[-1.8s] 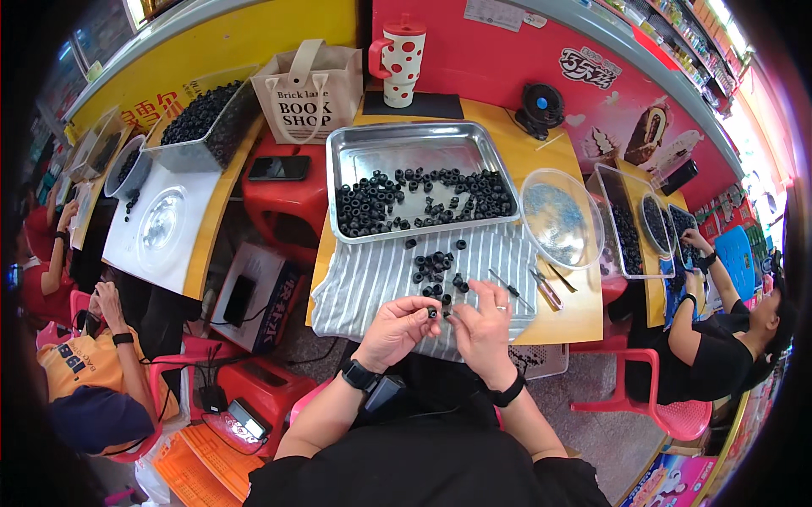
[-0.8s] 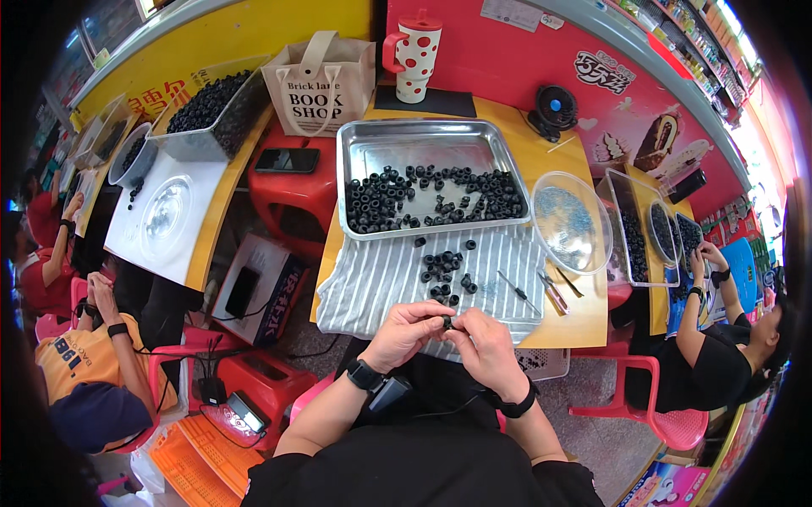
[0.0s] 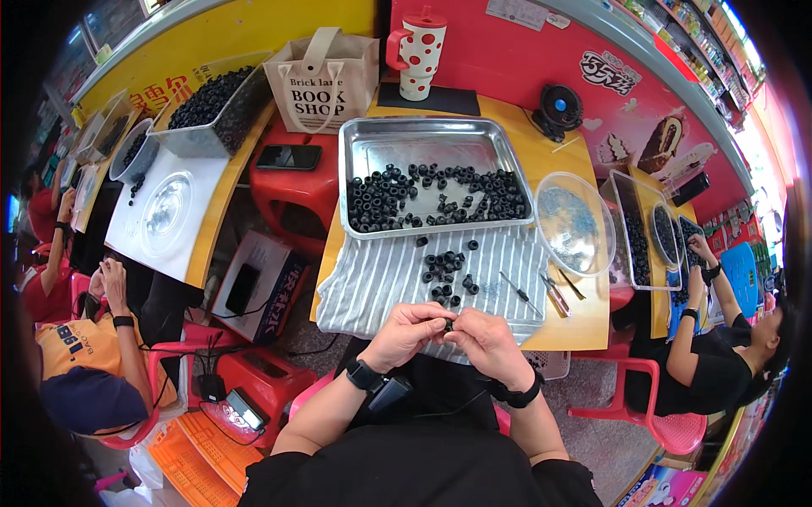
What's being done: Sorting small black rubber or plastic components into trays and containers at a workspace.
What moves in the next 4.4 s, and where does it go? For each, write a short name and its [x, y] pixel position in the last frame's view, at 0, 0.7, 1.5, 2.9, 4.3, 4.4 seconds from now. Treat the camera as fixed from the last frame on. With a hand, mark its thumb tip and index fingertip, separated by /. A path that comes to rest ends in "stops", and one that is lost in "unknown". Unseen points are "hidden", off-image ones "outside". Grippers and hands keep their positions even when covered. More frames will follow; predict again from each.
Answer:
small black rubber ring: [449, 324] [450, 317] [434, 310] hidden hidden hidden
left hand: [440, 324]/[452, 316] [442, 318]/[454, 306] [424, 302]/[445, 308] [453, 317]/[466, 285] [502, 348]/[501, 341] [503, 350]/[501, 343]
right hand: [451, 335]/[460, 336] [451, 328]/[459, 328] [444, 332]/[471, 337] [461, 316]/[457, 309] [463, 335]/[446, 328] [466, 337]/[450, 330]

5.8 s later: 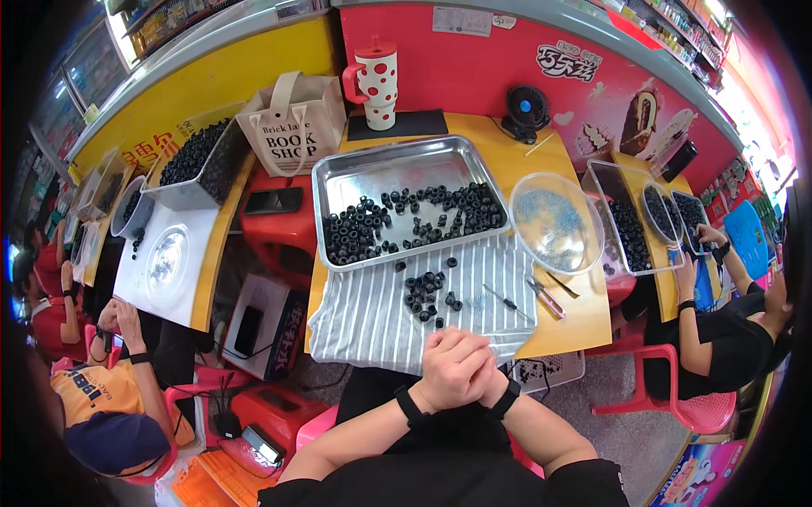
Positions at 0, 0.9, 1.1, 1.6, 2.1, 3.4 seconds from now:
small black rubber ring: hidden [450, 337] [448, 339] [453, 338] [453, 334] [429, 351]
left hand: [492, 360]/[488, 355] [416, 332]/[420, 323] [424, 336]/[428, 330] [434, 342]/[436, 333] [446, 343]/[450, 331] [422, 353]/[431, 344]
right hand: [455, 360]/[438, 352] [452, 345]/[448, 333] [450, 348]/[447, 334] [456, 345]/[451, 331] [462, 332]/[452, 326] [445, 352]/[442, 354]

